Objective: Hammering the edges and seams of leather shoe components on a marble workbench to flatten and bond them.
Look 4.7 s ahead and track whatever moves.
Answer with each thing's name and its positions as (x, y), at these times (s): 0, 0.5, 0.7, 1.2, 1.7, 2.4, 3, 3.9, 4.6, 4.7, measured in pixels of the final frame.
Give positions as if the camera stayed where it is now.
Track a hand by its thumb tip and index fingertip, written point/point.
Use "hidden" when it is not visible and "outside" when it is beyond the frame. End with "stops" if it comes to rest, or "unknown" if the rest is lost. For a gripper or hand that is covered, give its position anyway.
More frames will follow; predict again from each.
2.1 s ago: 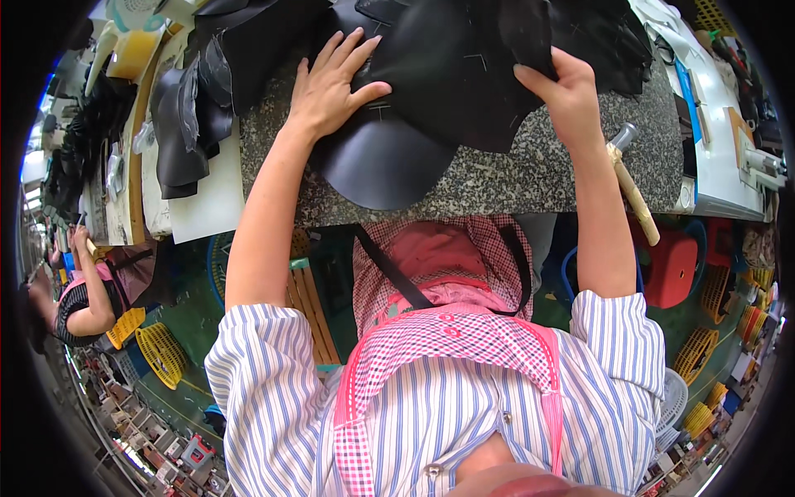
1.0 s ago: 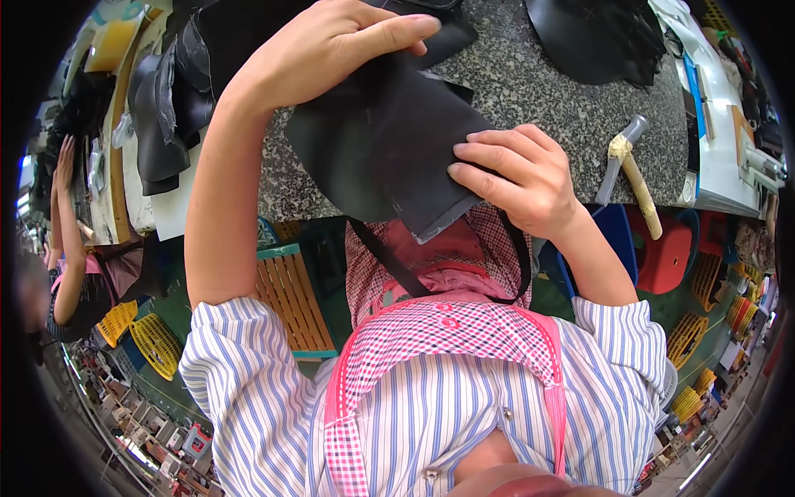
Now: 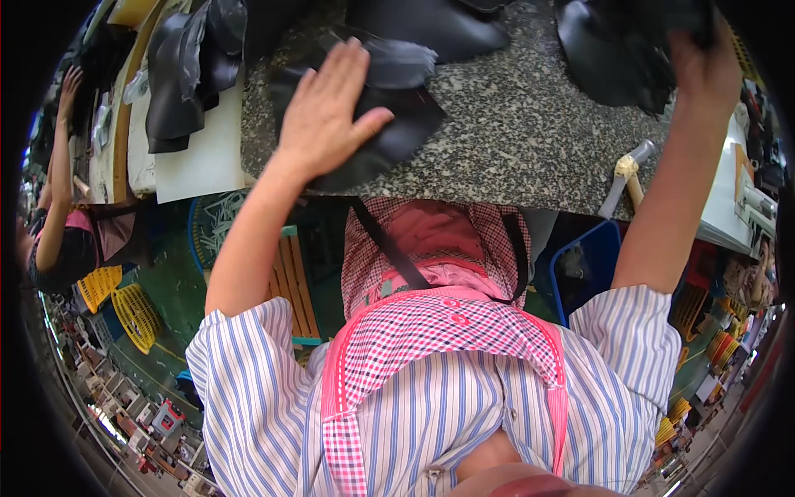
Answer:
hammer with taped wooden handle: (630, 178) (630, 178) (630, 178) (603, 231) (570, 234) (565, 208) (574, 211) (554, 230) (535, 230) (537, 230)
black leather shoe upper: (549, 75) (619, 83) stops
black leather shoe upper: (373, 112) (511, 180) (514, 213) (510, 213) (510, 204) (509, 202) (514, 204) (501, 209) (516, 189) (518, 188)
left hand: (383, 106)/(358, 46) (486, 236)/(519, 196) (475, 215)/(504, 186) (485, 190)/(512, 174) (493, 186)/(507, 173) (497, 181)/(506, 173) (472, 196)/(489, 182) (446, 208)/(469, 192) (454, 203)/(478, 183) (451, 205)/(480, 184)

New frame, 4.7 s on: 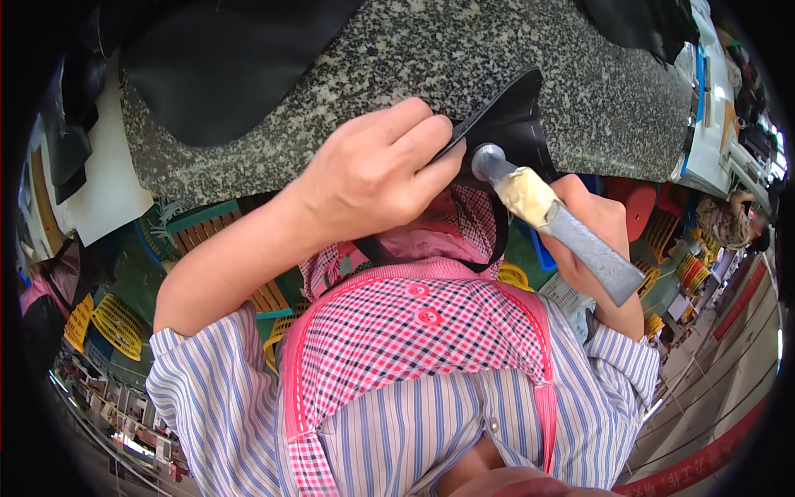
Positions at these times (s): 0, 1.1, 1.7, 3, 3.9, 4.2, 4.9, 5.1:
hammer with taped wooden handle: (530, 199) (520, 179) (531, 188) (605, 162) (514, 174) (590, 148) (596, 88) (589, 69)
black leather shoe upper: (499, 137) (473, 124) (475, 126) (476, 126) (467, 121) stops
left hand: (416, 170)/(453, 141) (421, 145)/(447, 124) (402, 147)/(437, 124) (417, 103)/(416, 89) (407, 111)/(405, 91) (401, 132)/(405, 92) (402, 143)/(401, 92) (398, 138)/(416, 31)
right hand: (536, 218)/(551, 205) (536, 204)/(548, 189) (531, 204)/(544, 194) (577, 178)/(574, 142) (515, 190)/(531, 184) (564, 164)/(562, 135) (541, 135)/(561, 117) (547, 115)/(560, 100)

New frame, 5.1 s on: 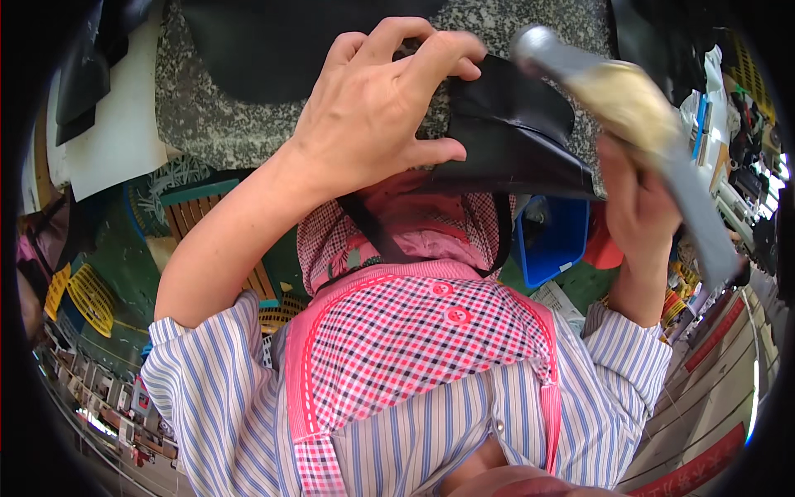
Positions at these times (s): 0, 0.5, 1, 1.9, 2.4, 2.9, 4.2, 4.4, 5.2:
hammer with taped wooden handle: (629, 109) (639, 121) (639, 169) (654, 171) stops
black leather shoe upper: (507, 130) (507, 133) (505, 135) (512, 123) (499, 149) (497, 162) (539, 103) (648, 64) (645, 82)
black leather shoe upper: (280, 40) (280, 40) (280, 40) (280, 40) (280, 40) (280, 40) (280, 40) (280, 40) (473, 158)
left hand: (437, 139)/(485, 44) (446, 143)/(508, 26) (445, 131)/(461, 101) (480, 143)/(486, 80) (490, 146)/(470, 127) (490, 136)/(473, 135) (508, 125)/(521, 61) (491, 50)/(529, 8) (478, 166)/(504, 110)
right hand: (584, 139)/(596, 129) (602, 149)/(602, 135) (632, 166)/(642, 166) (554, 153)/(576, 119) (554, 148)/(545, 135) (563, 161)/(550, 156) (618, 138)/(634, 114) (705, 97)/(716, 79) (579, 76)/(594, 44)

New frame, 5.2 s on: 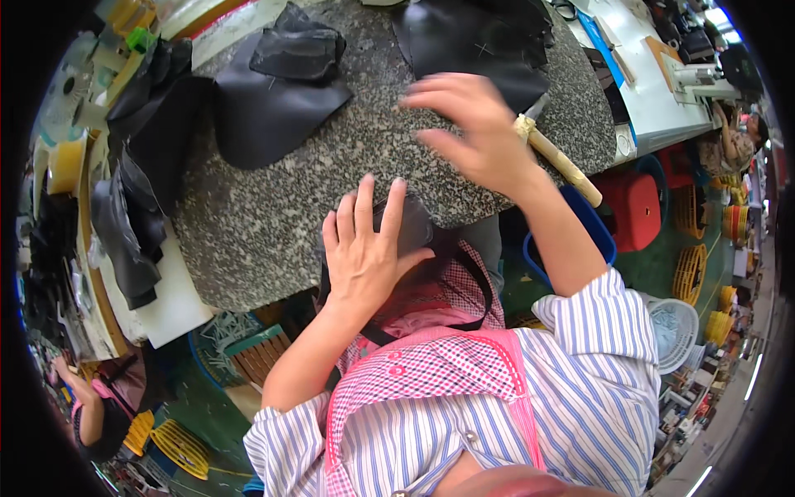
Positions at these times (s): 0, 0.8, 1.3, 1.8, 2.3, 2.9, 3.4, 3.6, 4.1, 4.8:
hammer with taped wooden handle: (544, 148) (471, 237) (474, 236) (457, 177) (467, 251) (470, 186) (452, 253) (458, 250) (418, 214) (455, 262)
black leather shoe upper: (400, 242) (395, 239) (414, 229) (418, 223) (415, 239) (413, 223) (407, 239) (413, 244) (406, 230) (411, 243)
left hand: (416, 245)/(399, 197) (400, 254)/(425, 236) (402, 223)/(404, 205) (404, 218)/(404, 205) (381, 248)/(395, 229) (388, 230)/(387, 216) (377, 247)/(387, 226) (365, 266)/(371, 248) (373, 243)/(380, 226) (350, 275)/(367, 249)
right hand: (425, 135)/(416, 103) (503, 270)/(496, 244) (506, 279)/(492, 250) (502, 215)/(493, 197) (501, 270)/(503, 258) (496, 214)/(494, 192) (488, 267)/(493, 255) (489, 262)/(497, 253) (475, 242)/(475, 223) (487, 278)/(492, 263)

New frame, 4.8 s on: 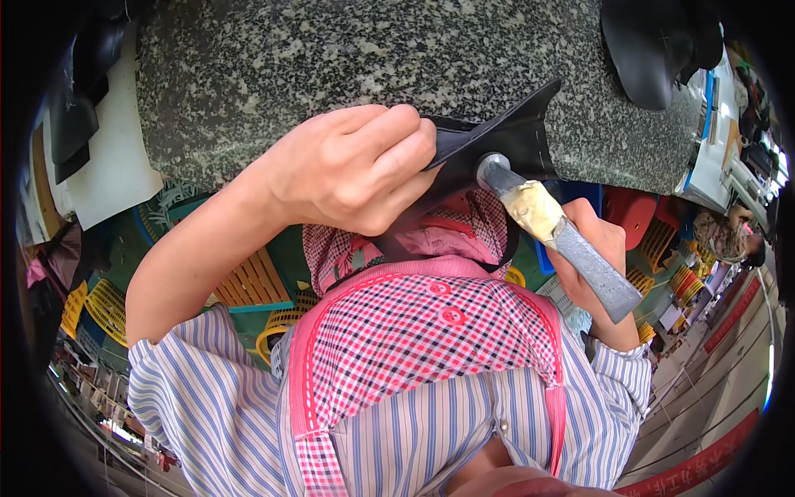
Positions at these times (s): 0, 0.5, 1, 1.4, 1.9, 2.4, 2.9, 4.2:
hammer with taped wooden handle: (537, 212) (534, 134) (520, 189) (529, 111) (499, 191) (498, 198) (496, 194) (475, 200)
black leather shoe upper: (472, 155) (468, 141) (471, 132) (469, 133) (485, 135) (481, 146) (485, 146) (476, 150)
left hand: (389, 173)/(433, 149) (422, 139)/(442, 119) (403, 149)/(424, 137) (421, 114)/(431, 103) (418, 132)/(454, 111) (406, 167)/(414, 155) (410, 139)/(414, 138) (405, 153)/(415, 142)
right hand: (545, 236)/(560, 224) (553, 182)/(555, 169) (533, 210)/(545, 208) (548, 169)/(553, 131) (524, 217)/(535, 206) (517, 222)/(530, 208) (517, 219)/(528, 208) (497, 223)/(511, 204)

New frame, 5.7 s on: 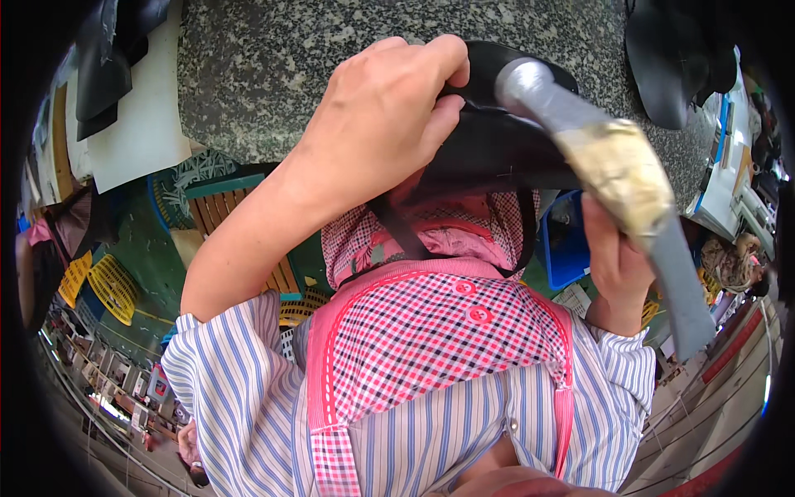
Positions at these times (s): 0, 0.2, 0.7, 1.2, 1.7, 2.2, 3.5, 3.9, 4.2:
hammer with taped wooden handle: (619, 174) (620, 117) (544, 117) (532, 114) (528, 103) (523, 70) (676, 182) stops
black leather shoe upper: (491, 130) (499, 129) (496, 126) (494, 126) (489, 128) (491, 128) (533, 170) (551, 172) (603, 175)
left hand: (456, 98)/(456, 86) (454, 84)/(449, 73) (438, 65)/(416, 38) (447, 125)/(439, 102) (442, 126)/(435, 105) (445, 124)/(436, 65) (488, 106)/(499, 25) (511, 66)/(530, 49) (544, 168)/(569, 109)
right hand: (572, 189)/(595, 170) (597, 156)/(604, 133) (558, 169)/(575, 160) (563, 159)/(566, 144) (574, 149)/(574, 132) (563, 138)/(585, 116) (536, 228)/(615, 143) (613, 193)/(677, 133) (616, 210)/(700, 192)

